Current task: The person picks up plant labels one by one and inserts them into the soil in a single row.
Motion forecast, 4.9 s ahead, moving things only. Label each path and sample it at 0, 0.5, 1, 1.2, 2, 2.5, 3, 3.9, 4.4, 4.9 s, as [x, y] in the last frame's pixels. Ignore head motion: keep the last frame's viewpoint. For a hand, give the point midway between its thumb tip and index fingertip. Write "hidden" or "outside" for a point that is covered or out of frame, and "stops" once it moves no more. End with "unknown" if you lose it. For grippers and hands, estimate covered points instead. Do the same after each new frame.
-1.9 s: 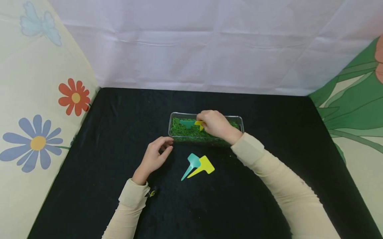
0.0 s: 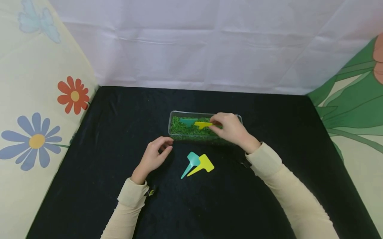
left hand: [180, 144] [180, 145] [179, 146] [181, 146] [197, 161] [197, 170] [193, 168] [191, 166] stops
right hand: [217, 126] [226, 136] [234, 147] [234, 150] [233, 156] [231, 156] stops

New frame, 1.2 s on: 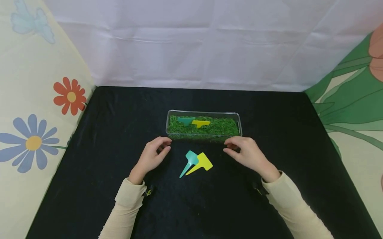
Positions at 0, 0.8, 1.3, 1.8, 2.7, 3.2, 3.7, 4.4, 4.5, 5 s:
teal T-shaped plant label: [191, 159] [191, 159] [192, 159] [191, 159] [190, 160] [191, 161] [191, 157] [194, 148] [195, 146] [196, 142]
left hand: [179, 145] [195, 160] [195, 169] [191, 167] [189, 165] [189, 166] [190, 163] [195, 155] [195, 153] [198, 149]
right hand: [232, 149] [231, 154] [229, 154] stops

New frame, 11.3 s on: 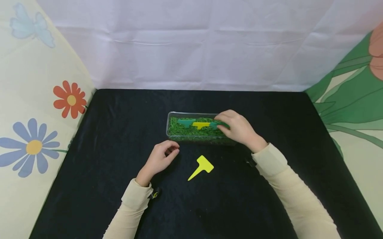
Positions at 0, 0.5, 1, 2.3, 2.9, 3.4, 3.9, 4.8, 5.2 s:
yellow T-shaped plant label: [203, 165] [203, 165] [203, 165] [203, 165] [206, 168] [209, 172] [212, 161] [209, 135] [211, 128]
left hand: [186, 150] [190, 152] [197, 158] [204, 174] [201, 173] [202, 174] [206, 166] [205, 142] [206, 135]
right hand: [224, 124] [234, 129] [245, 139] [246, 145] unknown

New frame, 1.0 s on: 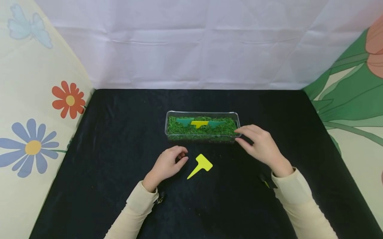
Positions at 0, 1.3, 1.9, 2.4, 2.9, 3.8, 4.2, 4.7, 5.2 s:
yellow T-shaped plant label: [202, 164] [202, 164] [205, 166] [208, 170] [210, 159] [208, 134] [209, 127] [215, 119] [235, 109]
left hand: [196, 157] [203, 173] [200, 172] [201, 173] [205, 164] [204, 141] [205, 133] [209, 122] [194, 104]

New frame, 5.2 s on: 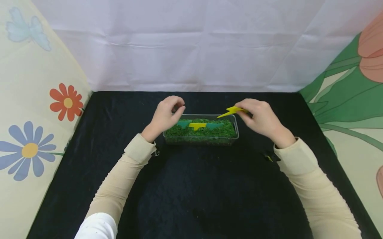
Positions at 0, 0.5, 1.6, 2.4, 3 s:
yellow T-shaped plant label: [233, 110] [234, 114] [227, 122] [225, 123] [223, 124]
left hand: [192, 106] [172, 98] [162, 100] [162, 103] [164, 104]
right hand: [243, 110] [245, 113] [236, 121] [236, 122] [233, 123]

